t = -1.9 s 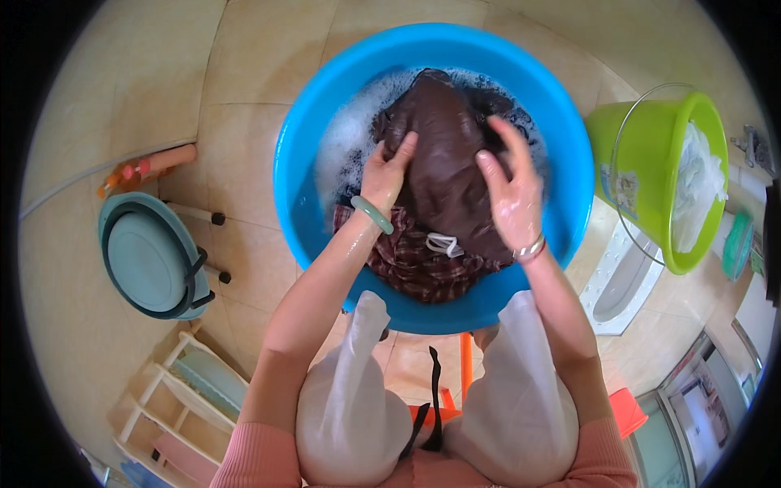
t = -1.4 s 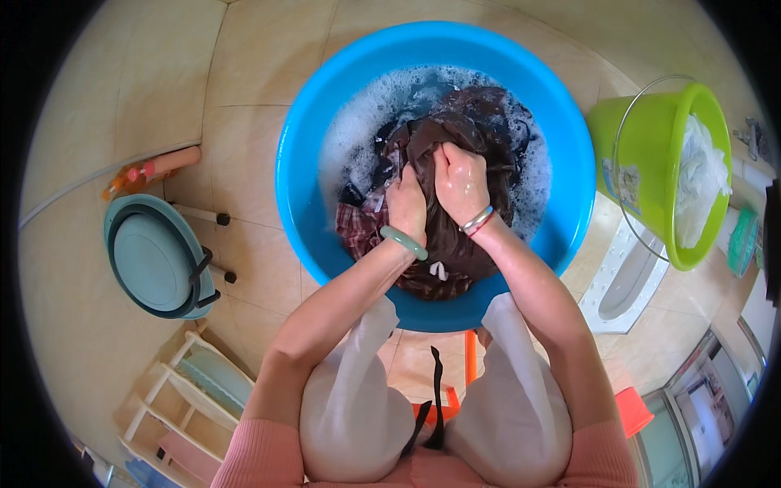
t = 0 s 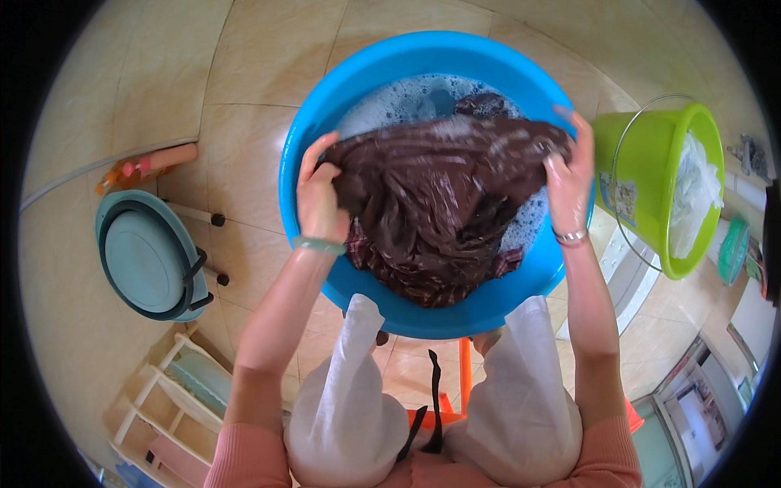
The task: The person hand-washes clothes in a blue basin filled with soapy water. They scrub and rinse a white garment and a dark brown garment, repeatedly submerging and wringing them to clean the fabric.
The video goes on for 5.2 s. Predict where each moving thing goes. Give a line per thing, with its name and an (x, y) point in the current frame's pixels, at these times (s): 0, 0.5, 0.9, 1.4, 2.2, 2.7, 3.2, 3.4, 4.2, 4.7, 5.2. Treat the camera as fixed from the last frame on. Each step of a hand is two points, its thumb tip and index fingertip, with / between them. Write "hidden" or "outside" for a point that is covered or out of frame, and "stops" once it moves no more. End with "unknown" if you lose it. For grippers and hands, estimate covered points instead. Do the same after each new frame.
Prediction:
dark brown garment: (437, 189) (445, 206) (461, 175) (458, 198) (461, 181) (457, 204) (440, 204) (444, 212) (437, 203) (431, 197) (432, 199)
left hand: (342, 164)/(342, 129) (413, 141)/(400, 125) (424, 124)/(424, 109) (402, 135)/(416, 133) (408, 121)/(414, 114) (395, 132)/(415, 127) (380, 124)/(384, 120) (392, 123)/(399, 122) (375, 151)/(370, 138) (358, 124)/(359, 116) (363, 142)/(355, 106)
right hand: (550, 150)/(561, 111) (430, 132)/(426, 109) (380, 226)/(384, 207) (396, 136)/(409, 141) (375, 208)/(381, 204) (378, 145)/(390, 152) (442, 142)/(441, 129) (410, 158)/(408, 152) (447, 125)/(459, 120) (482, 135)/(476, 127) (457, 131)/(462, 111)

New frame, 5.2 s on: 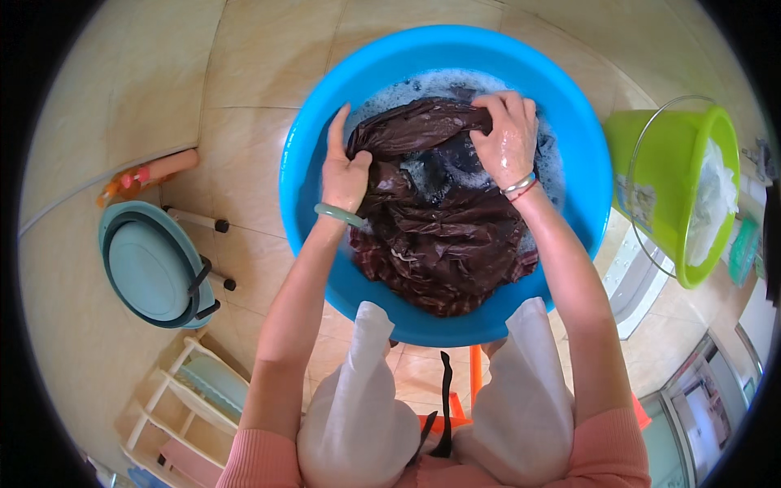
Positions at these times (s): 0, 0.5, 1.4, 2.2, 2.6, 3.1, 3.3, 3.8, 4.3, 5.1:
dark brown garment: (439, 205) (445, 204) (439, 207) (462, 207) (456, 221) (452, 212) (463, 198) (454, 222) (448, 201) (441, 184)
left hand: (365, 146)/(355, 109) (380, 127)/(390, 120) (374, 129)/(381, 122) (406, 131)/(427, 131) (395, 139)/(412, 142) (384, 129)/(402, 123) (394, 112)/(414, 122) (395, 143)/(415, 144) (396, 129)/(377, 114) (406, 190)/(427, 173)
right hand: (465, 132)/(469, 110) (419, 145)/(410, 129) (446, 142)/(450, 136) (413, 116)/(425, 129) (402, 147)/(412, 157) (435, 133)/(435, 130) (357, 212)/(367, 208) (395, 147)/(409, 156) (498, 144)/(512, 133) (515, 166)/(513, 157)

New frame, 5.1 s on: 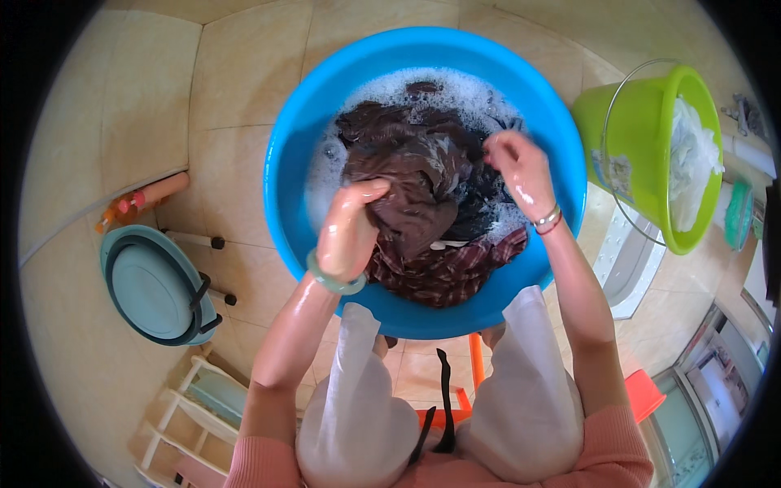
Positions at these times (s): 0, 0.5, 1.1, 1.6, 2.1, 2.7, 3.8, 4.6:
dark brown garment: (409, 177) (375, 180) (437, 178) (449, 165) (450, 190) (439, 184) (443, 181) (435, 185)
left hand: (375, 186)/(394, 168) (274, 190)/(300, 154) (335, 204)/(324, 188) (376, 137)/(372, 129) (400, 177)/(397, 183) (394, 171)/(416, 164) (379, 120)/(403, 137) (382, 157)/(395, 161)
right hand: (484, 153)/(482, 145) (464, 139)/(459, 127) (521, 163)/(528, 149) (550, 149)/(550, 138) (387, 163)/(402, 169) (402, 138)/(414, 150) (362, 185)/(378, 182) (386, 152)/(400, 163)

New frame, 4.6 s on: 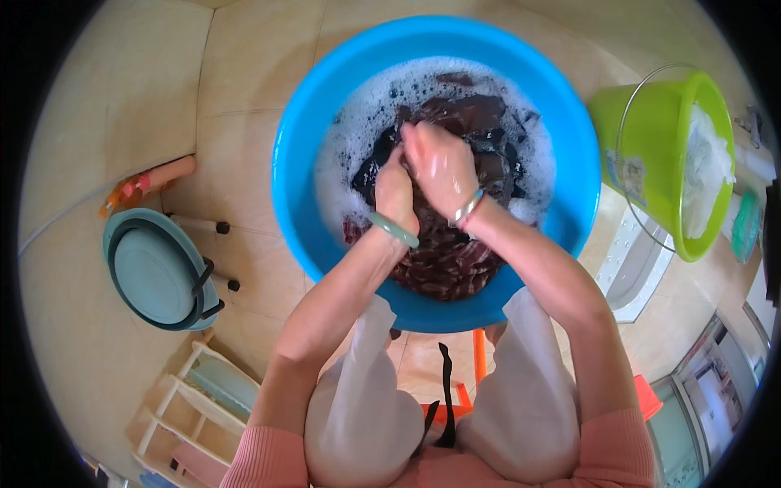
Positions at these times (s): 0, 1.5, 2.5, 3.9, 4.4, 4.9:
dark brown garment: (449, 177) (428, 149) (418, 149) (443, 190) (440, 198) (505, 227)
left hand: (395, 146)/(409, 150) (345, 96)/(363, 97) (344, 105)/(354, 118) (388, 170)/(421, 184) (442, 167)/(443, 150) (485, 300)/(514, 252)
right hand: (401, 140)/(414, 152) (481, 101)/(499, 107) (491, 167)/(493, 142) (467, 287)/(477, 281) (471, 245)/(472, 230) (491, 159)/(492, 119)

